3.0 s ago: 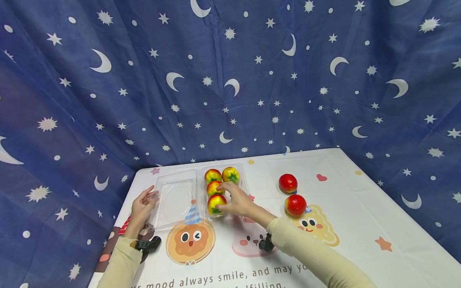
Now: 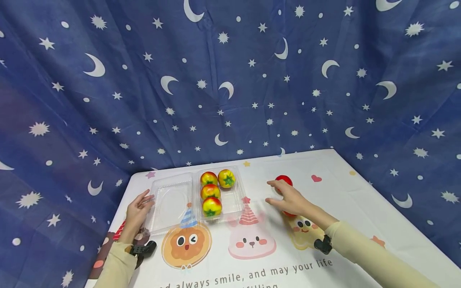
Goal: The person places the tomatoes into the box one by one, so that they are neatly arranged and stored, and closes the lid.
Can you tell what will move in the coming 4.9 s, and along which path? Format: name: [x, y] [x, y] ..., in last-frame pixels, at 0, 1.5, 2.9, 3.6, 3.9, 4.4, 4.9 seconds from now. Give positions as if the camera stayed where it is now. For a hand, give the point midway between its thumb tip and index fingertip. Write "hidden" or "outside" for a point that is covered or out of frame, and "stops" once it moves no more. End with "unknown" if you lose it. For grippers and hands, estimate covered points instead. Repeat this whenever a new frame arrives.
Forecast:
red and yellow tomato: [290, 211] [291, 204] [264, 180] [235, 179] [230, 185] [229, 188] [229, 190]
right hand: [265, 191] [288, 203] [265, 179] [237, 176] [232, 182] [230, 184] [230, 185]

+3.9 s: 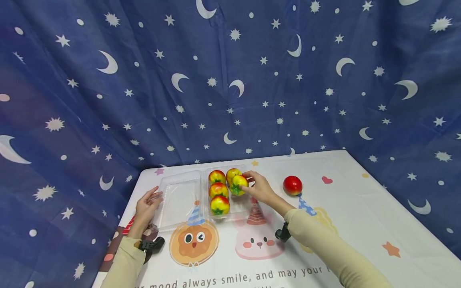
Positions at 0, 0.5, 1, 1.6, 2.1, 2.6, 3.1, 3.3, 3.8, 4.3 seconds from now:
red and yellow tomato: [292, 186] [292, 186] [292, 186] [292, 186] [292, 186] [296, 182] [311, 180] [314, 181] [318, 184] [318, 188]
right hand: [241, 181] [239, 183] [239, 185] [247, 183] [268, 182] [287, 179] [306, 176] [310, 179] [317, 181] [318, 183]

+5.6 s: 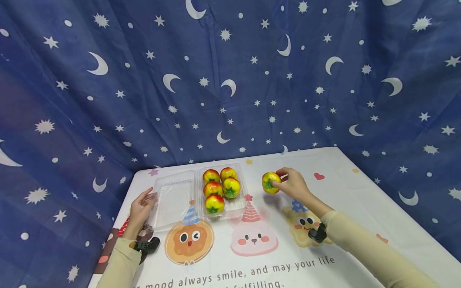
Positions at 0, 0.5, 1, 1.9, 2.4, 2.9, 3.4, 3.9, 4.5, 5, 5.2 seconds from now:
red and yellow tomato: [272, 182] [246, 186] [236, 196] [234, 201] stops
left hand: [154, 193] [154, 193] [154, 193] [155, 192] [154, 192] [154, 191] [152, 189] [152, 182] [153, 165] [158, 161] [159, 160]
right hand: [273, 179] [247, 183] [238, 192] [236, 199] [239, 196] [243, 189] [246, 189] stops

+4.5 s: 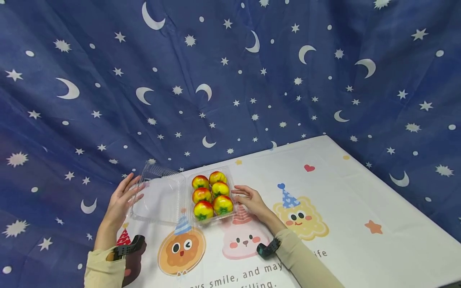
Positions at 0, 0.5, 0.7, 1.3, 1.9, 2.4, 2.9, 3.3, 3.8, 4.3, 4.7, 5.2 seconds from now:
clear plastic clamshell box: [187, 198] [186, 198] [186, 198] [187, 197] [189, 196] [190, 195] [190, 195] [191, 195] [191, 194] [194, 192] [197, 192] [200, 191]
left hand: [135, 180] [139, 175] [140, 175] [145, 172] [148, 169] [150, 170] [146, 175] [146, 176] [150, 176] [159, 174] [166, 173] [174, 176]

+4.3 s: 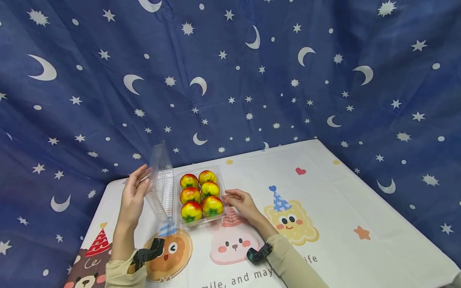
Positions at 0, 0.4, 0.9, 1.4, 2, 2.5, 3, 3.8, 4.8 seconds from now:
clear plastic clamshell box: [184, 193] [188, 192] [191, 192] [194, 191] [195, 191] [196, 191] stops
left hand: [147, 172] [155, 171] [164, 174] [173, 179] [180, 182] [185, 183] [190, 185] [197, 188] [201, 189]

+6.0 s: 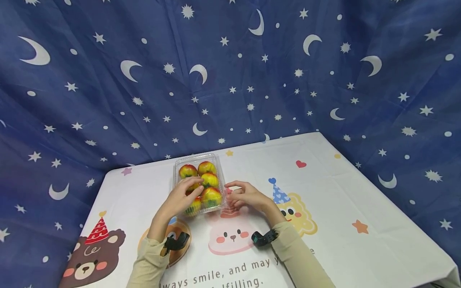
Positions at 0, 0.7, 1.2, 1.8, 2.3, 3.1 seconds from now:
right hand: [226, 192] [223, 193] [222, 193] [224, 192] [227, 162] [215, 158]

